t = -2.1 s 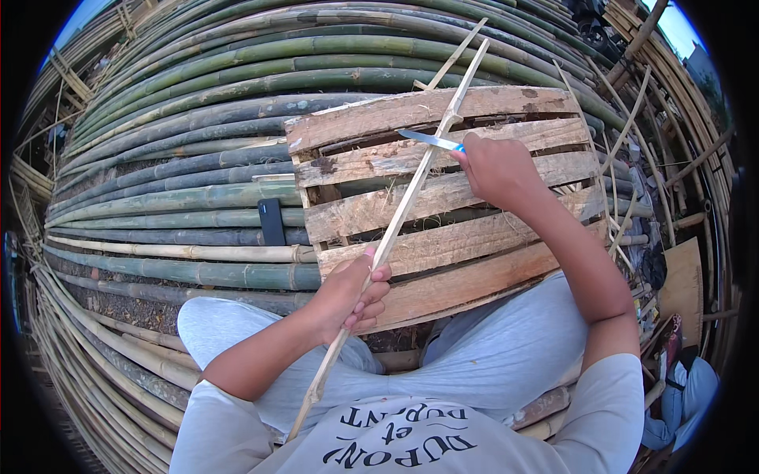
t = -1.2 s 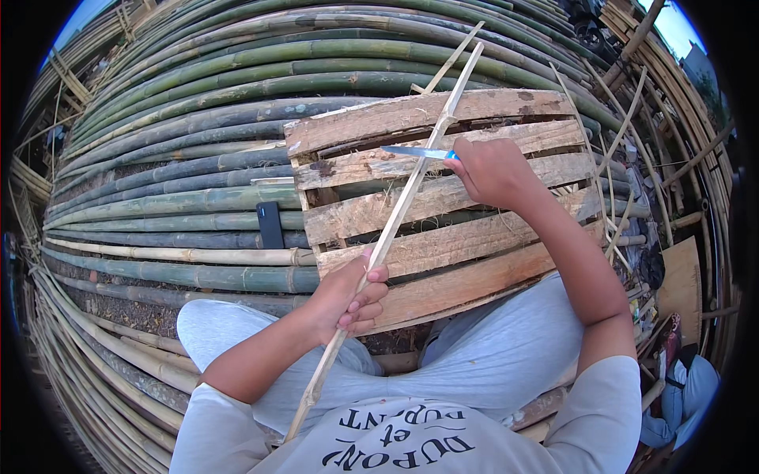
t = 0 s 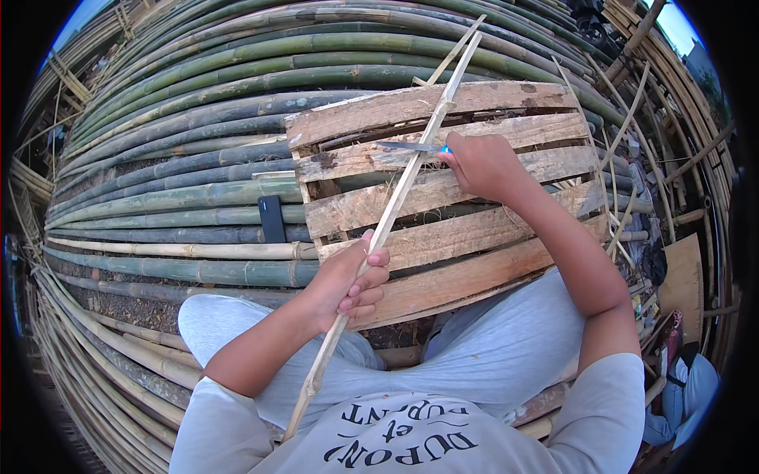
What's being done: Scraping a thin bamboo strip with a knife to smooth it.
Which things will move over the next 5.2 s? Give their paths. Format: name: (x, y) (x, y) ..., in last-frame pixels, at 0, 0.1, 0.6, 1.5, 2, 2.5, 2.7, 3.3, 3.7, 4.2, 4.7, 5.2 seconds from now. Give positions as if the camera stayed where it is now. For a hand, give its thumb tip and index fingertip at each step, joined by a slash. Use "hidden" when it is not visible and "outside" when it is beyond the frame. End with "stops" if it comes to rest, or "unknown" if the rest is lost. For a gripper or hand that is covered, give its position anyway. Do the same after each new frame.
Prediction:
thin pale bamboo strip: (388, 220) (388, 221) (385, 223) (400, 218) (404, 220) (407, 222) (409, 223) (415, 217) (407, 227) (410, 223) (407, 223) (395, 219)
knife with blue handle: (429, 148) (429, 146) (438, 133) (477, 117) (460, 108) (522, 77) (524, 84) (453, 141) (437, 208) (402, 243) (464, 140) (398, 228)
left hand: (368, 232)/(372, 265) (370, 232)/(372, 264) (368, 236)/(369, 269) (373, 243)/(374, 277) (376, 246)/(380, 280) unknown
right hand: (442, 154)/(460, 154) (443, 149)/(461, 150) (450, 143)/(470, 147) (468, 119)/(483, 129) (453, 126)/(461, 123) (496, 96)/(505, 104) (502, 98)/(508, 109) (433, 165)/(448, 185) (425, 217)/(437, 211) (399, 256)/(397, 254) (466, 159)/(470, 173) (405, 248)/(429, 239)

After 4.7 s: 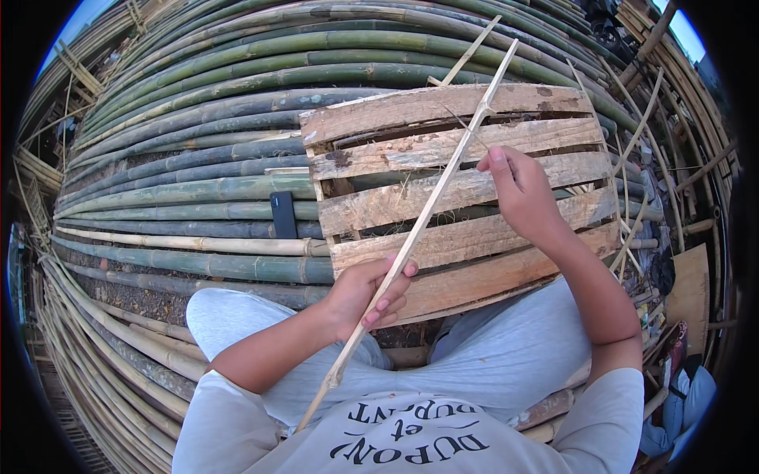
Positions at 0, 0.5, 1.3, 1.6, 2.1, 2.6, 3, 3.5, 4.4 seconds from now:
thin pale bamboo strip: (421, 224) (410, 219) (410, 216) (410, 214) (410, 216) (411, 218) (402, 220) (401, 216) (421, 221)
knife with blue handle: (480, 142) (412, 229) (399, 237) (400, 245) (408, 230) (405, 225) (420, 186) (425, 182) (458, 162)
left hand: (394, 247)/(403, 274) (388, 245)/(393, 270) (390, 238)/(396, 264) (389, 248)/(392, 265) (388, 241)/(394, 267) (388, 242)/(393, 268) (384, 240)/(389, 267) (383, 237)/(387, 264) (395, 244)/(409, 267)
right hand: (482, 161)/(486, 176) (418, 248)/(442, 241) (410, 254)/(437, 245) (411, 256)/(438, 247) (411, 245)/(438, 237) (418, 228)/(444, 219) (424, 218)/(449, 210) (430, 205)/(457, 197) (444, 175)/(450, 200)

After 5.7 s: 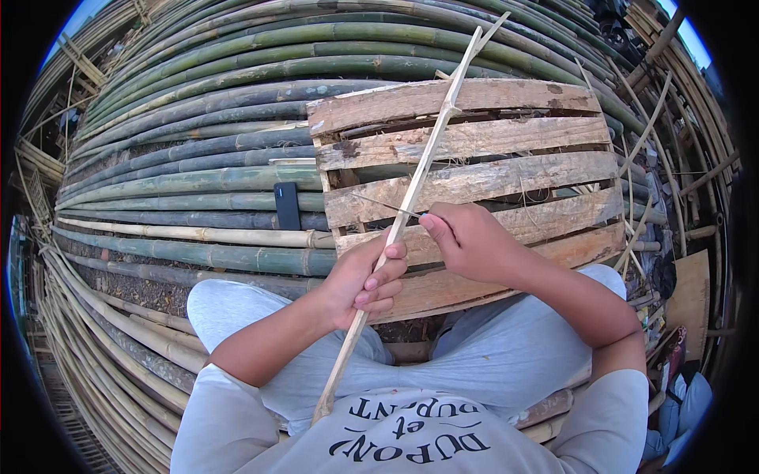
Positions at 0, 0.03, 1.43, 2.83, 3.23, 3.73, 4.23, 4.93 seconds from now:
thin pale bamboo strip: (403, 216) (403, 216) (413, 214) (388, 220) (409, 224) (411, 220) (412, 217) (414, 213)
knife with blue handle: (409, 213) (414, 208) (465, 149) (490, 270) (402, 242) (413, 205) (409, 223) (413, 222)
right hand: (418, 229)/(445, 226) (420, 226)/(446, 225) (452, 178)/(460, 186) (492, 265)/(524, 275) (418, 254)/(443, 250) (422, 221)/(447, 215) (425, 236)/(448, 231) (428, 229)/(449, 226)

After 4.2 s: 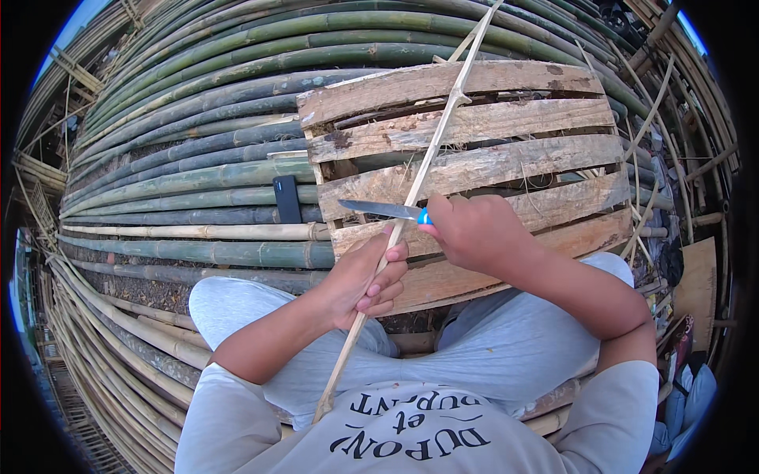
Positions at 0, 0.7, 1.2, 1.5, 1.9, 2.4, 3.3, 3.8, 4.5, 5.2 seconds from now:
knife with blue handle: (408, 212) (412, 211) (425, 163) (418, 173) (444, 147) (424, 182) (444, 145) (427, 168) (434, 148) (452, 129)
right hand: (424, 226)/(449, 220) (428, 219)/(450, 214) (440, 182)/(463, 177) (434, 188)/(457, 184) (455, 159)/(477, 157) (448, 178)/(470, 174) (453, 161)/(475, 163) (444, 181)/(465, 176) (444, 169)/(468, 164) (462, 145)/(486, 144)

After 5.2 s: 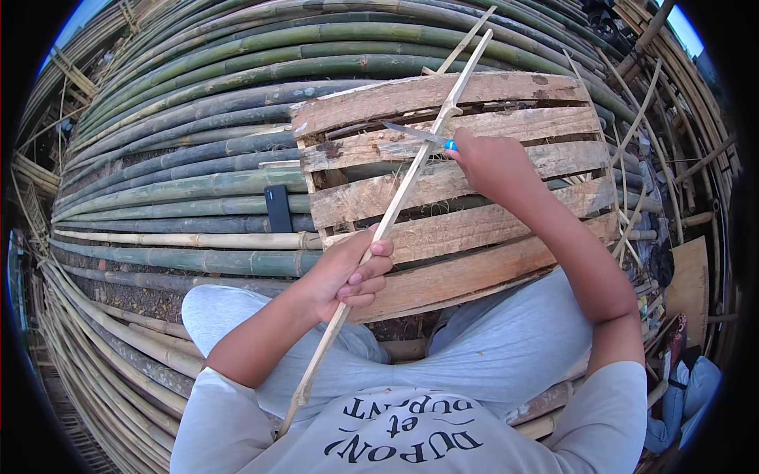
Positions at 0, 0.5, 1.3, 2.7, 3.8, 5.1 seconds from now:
thin pale bamboo strip: (389, 218) (389, 217) (380, 218) (384, 215) (405, 217) (402, 216)
knife with blue handle: (436, 140) (441, 136) (428, 154) (442, 136) (455, 128) (442, 143)
left hand: (379, 232)/(376, 254) (376, 229)/(372, 249) (371, 230)/(361, 245) (372, 225)/(367, 252) (382, 238)/(385, 270) (381, 237)/(386, 269)
right hand: (446, 155)/(469, 153) (451, 152)/(469, 151) (450, 153)/(470, 149) (451, 158)/(470, 156) (462, 150)/(478, 150) (454, 156)/(471, 160)

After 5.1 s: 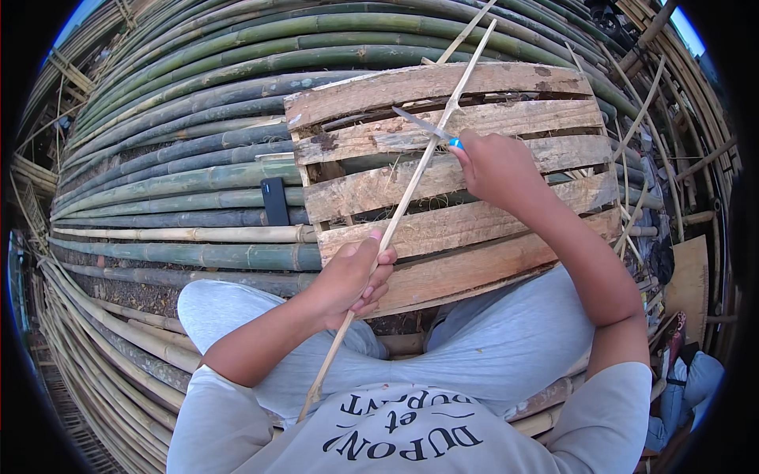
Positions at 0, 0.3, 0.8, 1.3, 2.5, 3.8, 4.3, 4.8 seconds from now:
thin pale bamboo strip: (401, 210) (398, 209) (393, 211) (394, 210) (387, 208) (391, 208) (381, 211) (374, 215)
knife with blue handle: (442, 135) (411, 189) (404, 195) (441, 130) (427, 146) (393, 214) (403, 192) (406, 169)
left hand: (379, 231)/(384, 264) (378, 224)/(383, 259) (374, 227)/(379, 260) (379, 225)/(380, 255) (374, 223)/(370, 251) (376, 220)/(384, 254) (376, 209)/(381, 242) (370, 211)/(378, 244)
right hand: (455, 148)/(472, 153) (427, 201)/(445, 196) (424, 200)/(445, 195) (448, 148)/(464, 151) (443, 157)/(461, 156) (409, 226)/(428, 213) (414, 201)/(432, 185) (414, 181)/(437, 174)

